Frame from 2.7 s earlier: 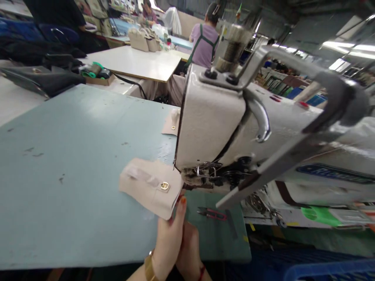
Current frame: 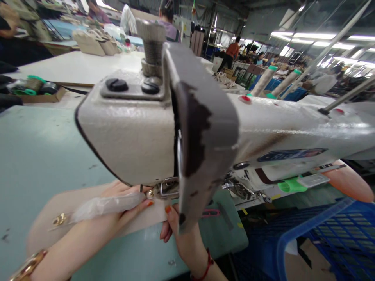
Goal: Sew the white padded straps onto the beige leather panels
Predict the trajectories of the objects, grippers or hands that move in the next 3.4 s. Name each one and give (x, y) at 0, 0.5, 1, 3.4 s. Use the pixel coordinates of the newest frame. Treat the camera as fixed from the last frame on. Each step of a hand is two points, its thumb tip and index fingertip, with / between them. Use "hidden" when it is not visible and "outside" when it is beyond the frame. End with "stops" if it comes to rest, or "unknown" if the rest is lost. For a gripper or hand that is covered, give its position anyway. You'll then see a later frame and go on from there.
beige leather panel with white padded strap: (103, 215) (97, 201) hidden (133, 250)
right hand: (168, 206)/(165, 229) (168, 195)/(160, 213) (166, 190)/(157, 206) unknown

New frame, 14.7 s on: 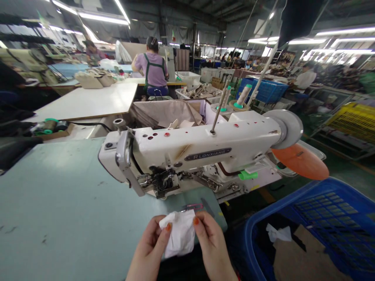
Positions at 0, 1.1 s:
white tissue: (178, 233) (168, 231)
left hand: (171, 225)/(171, 223) (148, 225)/(151, 215)
right hand: (196, 218)/(188, 222) (186, 222)/(183, 213)

